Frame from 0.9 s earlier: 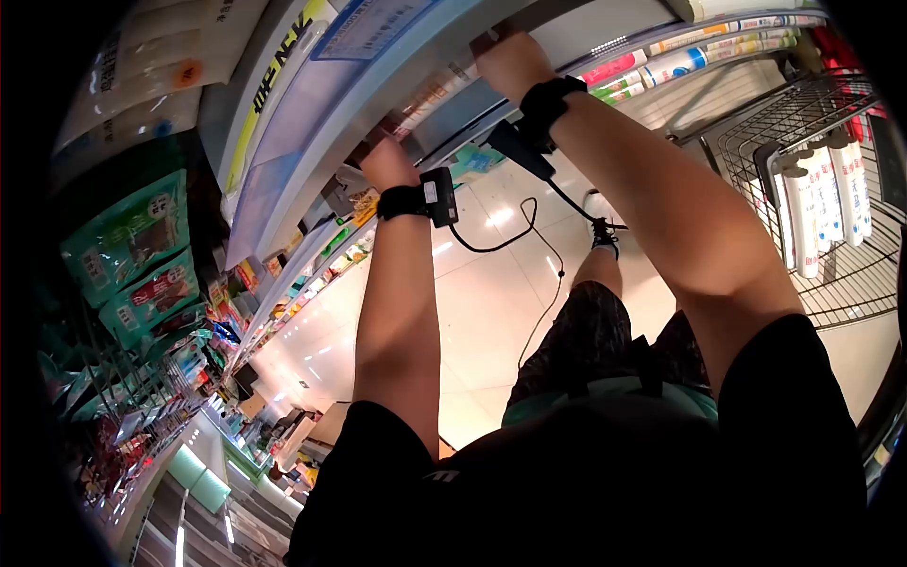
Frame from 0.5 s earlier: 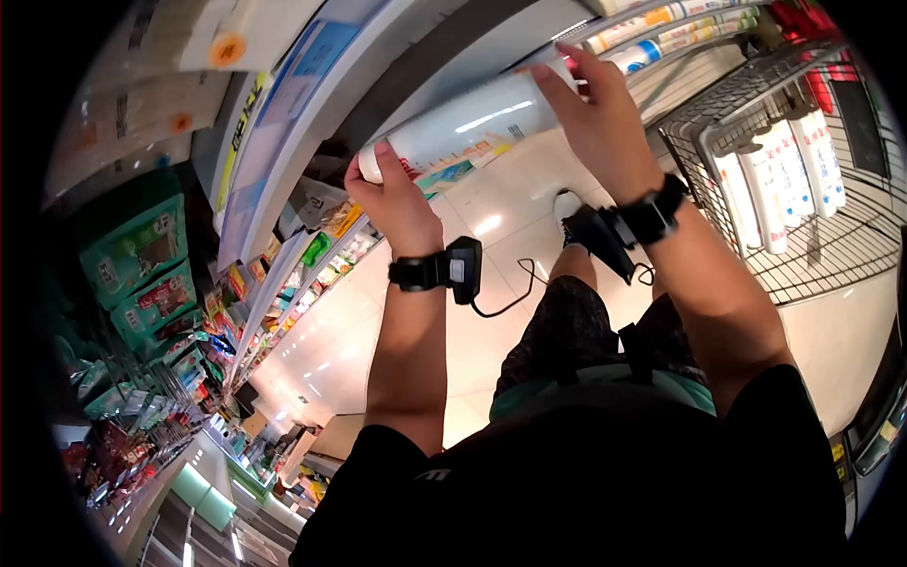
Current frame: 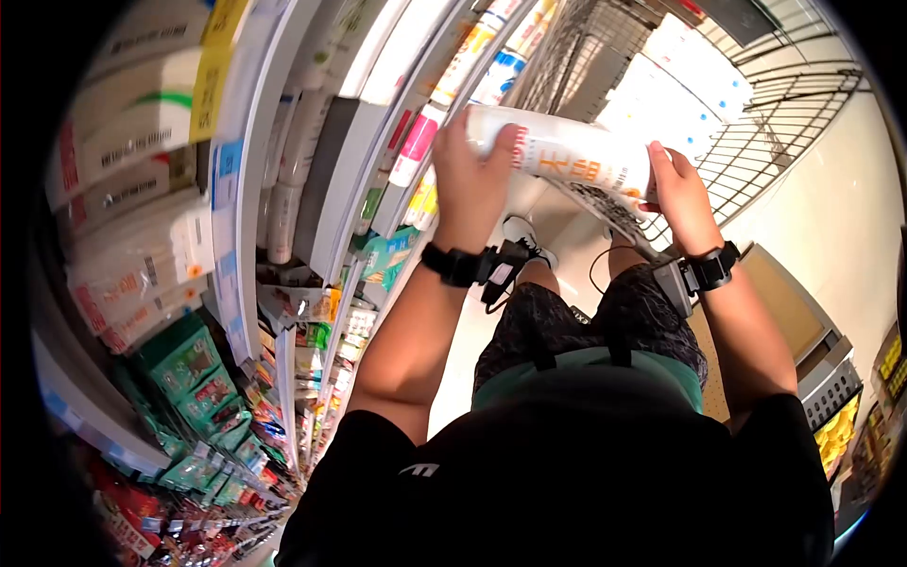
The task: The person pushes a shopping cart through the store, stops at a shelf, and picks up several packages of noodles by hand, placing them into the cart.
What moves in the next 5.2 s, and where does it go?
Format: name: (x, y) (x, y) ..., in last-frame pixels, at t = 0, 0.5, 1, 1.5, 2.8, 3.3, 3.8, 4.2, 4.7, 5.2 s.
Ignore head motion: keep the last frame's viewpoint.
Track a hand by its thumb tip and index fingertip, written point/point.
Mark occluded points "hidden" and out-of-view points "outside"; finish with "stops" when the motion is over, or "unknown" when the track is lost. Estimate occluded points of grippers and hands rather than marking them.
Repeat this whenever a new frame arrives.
white noodle pack with orange lettering: (563, 152) (619, 166) (620, 174) (633, 190) (621, 179) stops
white noodle pack with green lettering: hidden hidden hidden hidden hidden hidden hidden hidden (368, 39) (437, 40)
left hand: (512, 130)/(468, 107) (602, 126)/(583, 126) (605, 135)/(586, 131) (601, 141)/(581, 150) (352, 256)/(368, 235) (330, 201)/(307, 190) (300, 59)/(297, 62) (301, 76)/(299, 75) (304, 100)/(305, 96) (388, 90)/(353, 91)
right hand: (657, 139)/(648, 158) (667, 175)/(662, 201) (668, 181)/(669, 190) (728, 171)/(713, 169) unknown

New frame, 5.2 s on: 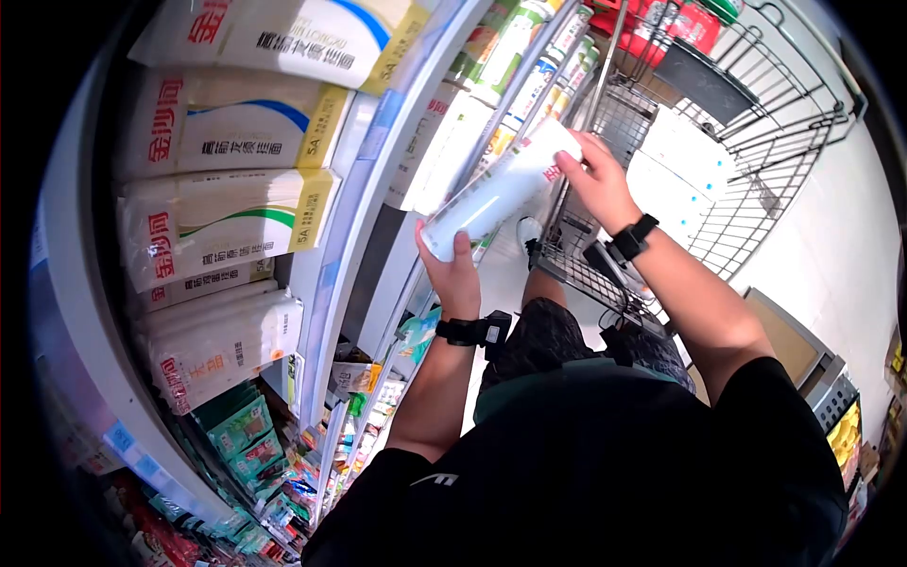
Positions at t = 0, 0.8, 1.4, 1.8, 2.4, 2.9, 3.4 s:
white noodle pack with green lettering: (499, 191) (689, 192) (680, 184) (677, 188) (660, 175) stops
white noodle pack with green lettering: (446, 153) (446, 153) (446, 153) (446, 153) (446, 153) (438, 170) (433, 174)
left hand: (461, 229)/(423, 217) (669, 166)/(649, 163) (657, 164)/(639, 162) (656, 166)/(628, 158) (419, 210)/(400, 204) (391, 177)/(384, 179) (407, 229)/(398, 222)
right hand: (558, 155)/(560, 129) (734, 212)/(721, 219) (709, 204)/(711, 216) (702, 215)/(711, 219) (488, 106)/(487, 80) (403, 100)/(395, 89) (463, 138)/(470, 100)

